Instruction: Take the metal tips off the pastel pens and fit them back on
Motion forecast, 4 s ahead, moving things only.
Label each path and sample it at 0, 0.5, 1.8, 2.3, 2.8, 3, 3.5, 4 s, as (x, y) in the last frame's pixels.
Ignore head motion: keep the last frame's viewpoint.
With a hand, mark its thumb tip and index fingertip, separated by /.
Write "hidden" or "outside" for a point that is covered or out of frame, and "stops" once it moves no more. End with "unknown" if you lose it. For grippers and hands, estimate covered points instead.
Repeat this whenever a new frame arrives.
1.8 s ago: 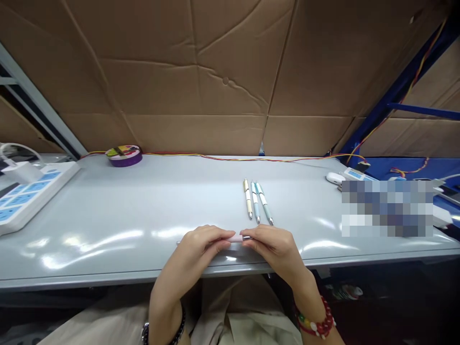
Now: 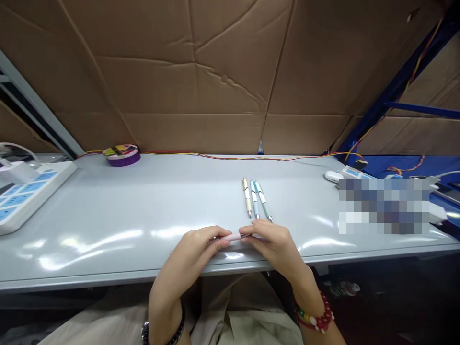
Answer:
pink pen: (219, 241) (220, 240) (217, 241) (235, 233) (215, 239) (196, 248) (148, 253) (196, 258)
silver metal pen tip: (244, 235) (246, 236) (248, 237) (244, 243) (239, 249) (236, 252) (194, 242) (244, 262)
left hand: (228, 237)/(237, 242) (230, 241)/(237, 243) (234, 244)/(236, 243) (247, 234)/(249, 234) (161, 221)/(177, 197) (140, 241)/(157, 243) (90, 265)/(99, 272) (136, 246)/(158, 248)
right hand: (244, 236)/(238, 235) (241, 243)/(238, 230) (242, 241)/(243, 242) (262, 227)/(269, 252) (250, 256)/(248, 245) (239, 270)/(239, 236) (269, 235)/(261, 225) (239, 262)/(233, 250)

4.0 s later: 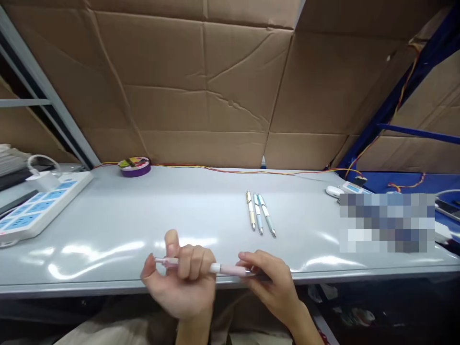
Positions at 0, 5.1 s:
pink pen: (206, 266) (221, 218)
pale yellow pen: (251, 210) (225, 209)
light blue pen: (258, 213) (231, 206)
sage green pen: (267, 214) (235, 205)
right hand: (245, 274)/(239, 261) (241, 220)/(235, 218)

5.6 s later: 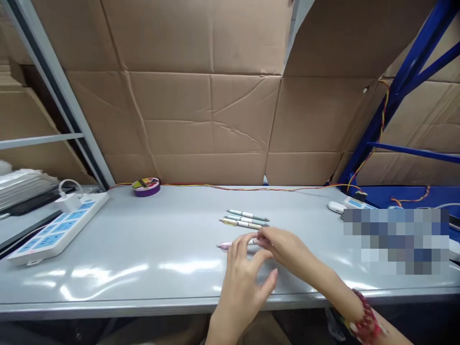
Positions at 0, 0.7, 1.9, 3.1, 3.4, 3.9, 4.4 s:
pink pen: (240, 243) (247, 266) (238, 265) (230, 265) (226, 263) stops
left hand: (271, 270)/(277, 261) (257, 263)/(263, 271) (248, 261)/(249, 266) (243, 250)/(237, 270) (231, 243)/(231, 267) (235, 244)/(224, 269) (243, 258)/(218, 269)
right hand: (262, 239)/(260, 245) (270, 243)/(266, 272) (258, 246)/(269, 268) (255, 248)/(265, 271) (253, 257)/(252, 260) (252, 256)/(250, 257) (263, 254)/(263, 262)

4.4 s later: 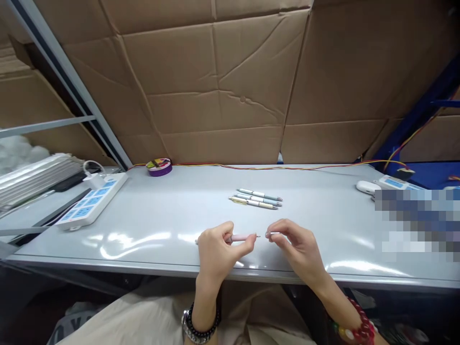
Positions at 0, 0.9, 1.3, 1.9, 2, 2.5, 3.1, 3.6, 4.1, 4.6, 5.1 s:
pink pen: (229, 239) (232, 236) (230, 238) (227, 234) (228, 234) (233, 235) (230, 227) (227, 223) stops
pale yellow pen: (253, 203) (253, 203) (253, 203) (253, 203) (253, 203) (253, 203) (253, 203) (250, 203) (257, 219) (243, 244) (242, 242)
silver metal pen tip: (269, 236) (262, 234) (263, 235) (288, 224) stops
left hand: (249, 235)/(224, 244) (250, 234)/(224, 243) (248, 238)/(225, 245) (243, 232)/(221, 242) (246, 232)/(223, 242) (245, 233)/(231, 243) (240, 225)/(239, 234) (221, 222)/(227, 233) (223, 256)/(236, 259) (259, 237)/(257, 251) (264, 241)/(250, 250)
right hand: (270, 233)/(270, 241) (264, 236)/(259, 236) (268, 237)/(264, 237) (290, 226)/(283, 224) (291, 225)/(284, 219) (266, 236)/(261, 238) (282, 208)/(278, 211) (271, 208)/(273, 209) (290, 210)/(305, 233) (274, 233)/(276, 241) (269, 234)/(271, 239)

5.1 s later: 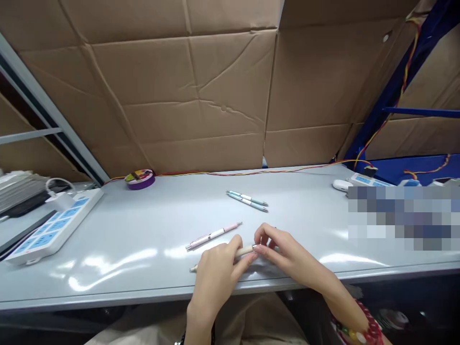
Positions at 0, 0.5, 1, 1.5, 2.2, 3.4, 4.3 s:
pale yellow pen: (229, 256) (228, 255) (226, 257) (214, 244) stops
light blue pen: (247, 202) (247, 202) (247, 202) (247, 202) (247, 202) (225, 250) (222, 253)
silver metal pen tip: (257, 247) (257, 244) (260, 252) (271, 243) (284, 231) stops
left hand: (252, 251)/(238, 261) (248, 249)/(236, 262) (247, 255)/(230, 267) (227, 235)/(231, 237) (205, 234)/(204, 254) (243, 248)/(245, 255) (244, 248)/(243, 257)
right hand: (256, 243)/(259, 248) (260, 246)/(257, 250) (259, 254)/(258, 259) (279, 226)/(291, 243) (264, 208)/(270, 213) (254, 245)/(269, 261) (251, 242)/(258, 259)

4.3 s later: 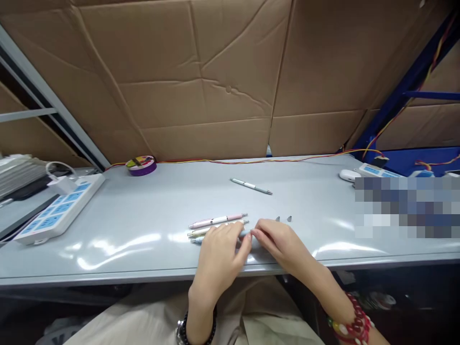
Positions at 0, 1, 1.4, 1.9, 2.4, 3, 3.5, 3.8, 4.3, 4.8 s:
light blue pen: (225, 238) (227, 236) (219, 234) (222, 237) (212, 231) (215, 230) (221, 234) (214, 232) (215, 224) (215, 224)
sage green pen: (252, 186) (252, 186) (252, 186) (252, 186) (252, 186) (252, 186) (252, 186) (252, 186) (270, 178) (234, 251)
silver metal pen tip: hidden (257, 234) (255, 230) (256, 235) (278, 227) (278, 228) (277, 229) (277, 229) (277, 229) hidden
left hand: (248, 234)/(246, 242) (247, 236)/(245, 245) (241, 233)/(239, 244) (249, 238)/(237, 250) (233, 229)/(224, 238) (233, 227)/(237, 233) (241, 236)/(241, 238) (232, 232)/(237, 229) (238, 232)/(234, 239) (257, 244)/(257, 237)
right hand: (254, 228)/(261, 244) (250, 242)/(252, 237) (254, 232)/(248, 232) (257, 237)/(256, 238) (284, 229)/(276, 234) (276, 230)/(268, 225) (257, 236)/(251, 233) (288, 197)/(284, 195) (292, 179)/(294, 187) (264, 227)/(272, 248)

